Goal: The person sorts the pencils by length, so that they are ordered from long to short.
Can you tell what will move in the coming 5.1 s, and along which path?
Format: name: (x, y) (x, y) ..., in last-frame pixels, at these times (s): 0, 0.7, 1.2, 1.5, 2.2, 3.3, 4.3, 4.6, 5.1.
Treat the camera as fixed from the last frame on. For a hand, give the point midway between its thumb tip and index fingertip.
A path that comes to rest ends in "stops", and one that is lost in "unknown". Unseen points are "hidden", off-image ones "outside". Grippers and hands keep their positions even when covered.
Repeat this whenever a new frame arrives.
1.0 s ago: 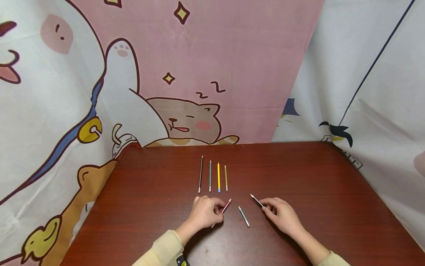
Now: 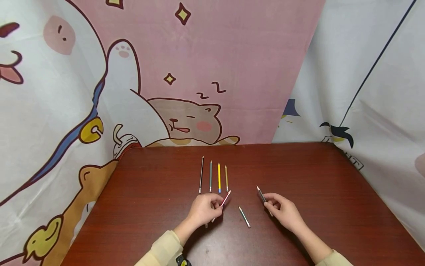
red pencil: (222, 205) (226, 199) (230, 189) (232, 184) (232, 178) stops
short black pencil: (264, 201) (260, 197) (256, 192) (254, 189) (252, 184) (253, 182) (246, 179) stops
left hand: (226, 207) (231, 199) (235, 189) (237, 183) (238, 178) (240, 178) (240, 177) (241, 178) (235, 186)
right hand: (269, 202) (264, 198) (260, 192) (259, 189) (256, 185) (257, 182) (251, 179) stops

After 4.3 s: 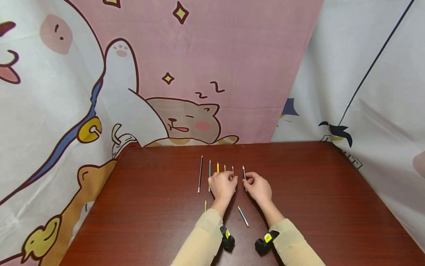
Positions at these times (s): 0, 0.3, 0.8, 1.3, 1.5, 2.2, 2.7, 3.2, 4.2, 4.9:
left hand: (239, 176) (240, 177) (234, 186) (227, 192) (223, 193) (206, 197) (202, 202) (207, 206) (212, 211) (211, 211)
right hand: (250, 179) (249, 179) (247, 179) (246, 179) (246, 179) (252, 185) (254, 193) (253, 206) (246, 213) (246, 213)

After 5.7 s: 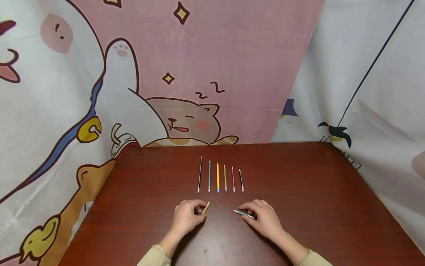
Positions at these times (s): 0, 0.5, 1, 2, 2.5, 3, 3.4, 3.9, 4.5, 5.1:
short yellow pencil: (204, 211) (206, 212) (206, 211) (205, 211) (206, 208) (215, 206) (221, 203) (231, 200) (241, 194) (246, 184)
short green pencil: (243, 214) (244, 214) (245, 210) (247, 209) (249, 206) (251, 204) (253, 203) (258, 199) (261, 193) (266, 187)
left hand: (210, 212) (209, 212) (209, 211) (208, 212) (210, 211) (219, 207) (226, 204) (236, 200) (246, 193) (252, 184)
right hand: (246, 214) (249, 216) (250, 212) (252, 211) (255, 207) (256, 206) (257, 205) (262, 200) (266, 193) (271, 186)

